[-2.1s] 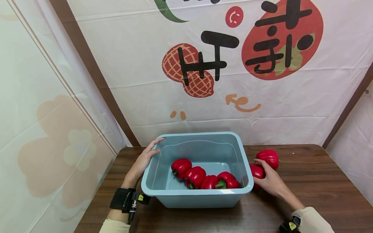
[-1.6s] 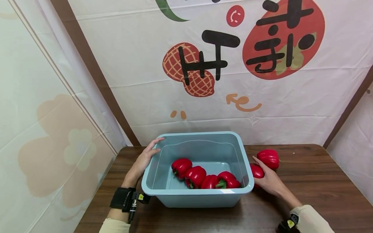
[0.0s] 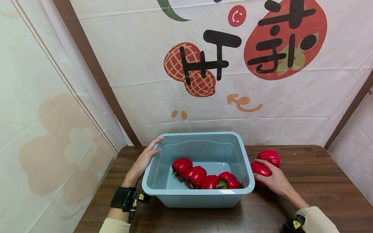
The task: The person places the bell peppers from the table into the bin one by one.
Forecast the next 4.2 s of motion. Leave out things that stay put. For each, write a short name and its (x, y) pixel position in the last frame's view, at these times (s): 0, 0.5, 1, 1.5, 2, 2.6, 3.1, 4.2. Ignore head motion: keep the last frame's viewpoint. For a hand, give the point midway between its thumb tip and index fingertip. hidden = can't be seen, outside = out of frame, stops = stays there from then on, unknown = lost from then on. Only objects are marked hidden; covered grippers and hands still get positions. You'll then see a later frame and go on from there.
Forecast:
red bell pepper: (261, 170) (262, 169) (263, 168) (264, 166) (265, 165) (264, 164) (266, 160) (267, 155)
right hand: (247, 167) (249, 164) (250, 163) (250, 160) (252, 159) (250, 158) (251, 155) (252, 150)

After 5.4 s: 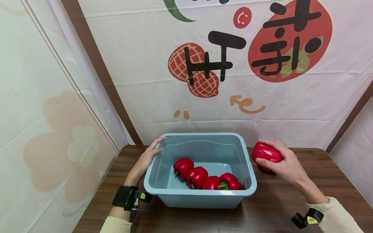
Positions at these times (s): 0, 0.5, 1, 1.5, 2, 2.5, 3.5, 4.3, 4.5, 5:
red bell pepper: (267, 154) (265, 152) (259, 150) (254, 149) (248, 150) (241, 151) (228, 154) (223, 153) stops
right hand: (251, 149) (249, 148) (244, 147) (239, 146) (233, 147) (227, 149) (213, 153) (208, 153) stops

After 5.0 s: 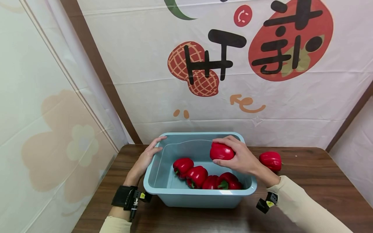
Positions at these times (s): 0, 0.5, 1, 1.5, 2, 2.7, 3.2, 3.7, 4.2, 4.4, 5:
red bell pepper: (222, 152) (221, 153) (221, 154) (220, 155) (220, 155) (220, 156) (223, 166) stops

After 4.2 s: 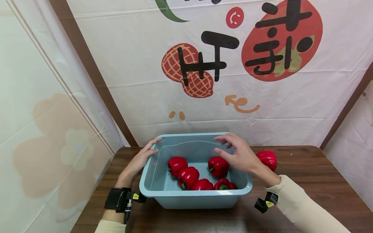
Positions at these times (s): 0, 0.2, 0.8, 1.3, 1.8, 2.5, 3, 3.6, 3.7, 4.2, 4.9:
right hand: (208, 147) (215, 143) (240, 141) (250, 143) (252, 145) (254, 147) (254, 148) (253, 151) (253, 151) stops

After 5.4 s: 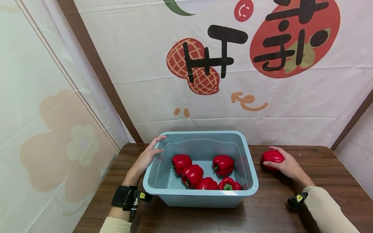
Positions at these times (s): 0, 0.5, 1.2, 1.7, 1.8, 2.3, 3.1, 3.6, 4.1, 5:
red bell pepper: (272, 159) (272, 159) (272, 159) (272, 157) (272, 157) (273, 156) (272, 154) (271, 152) (272, 151) (272, 149)
right hand: (260, 153) (260, 154) (260, 153) (260, 152) (260, 152) (260, 151) (259, 149) (258, 147) stops

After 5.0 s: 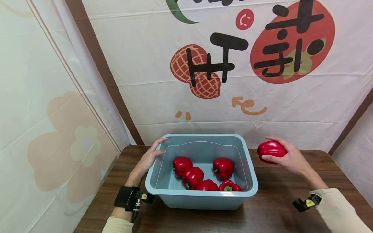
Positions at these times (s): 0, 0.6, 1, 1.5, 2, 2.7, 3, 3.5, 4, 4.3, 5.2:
red bell pepper: (272, 151) (272, 150) (272, 149) (271, 149) (270, 149) (265, 150) (263, 150) (259, 152) (251, 154) (246, 157) (240, 159)
right hand: (258, 147) (258, 146) (258, 145) (258, 145) (257, 145) (251, 146) (249, 147) (244, 149) (235, 152) (230, 155) (224, 158)

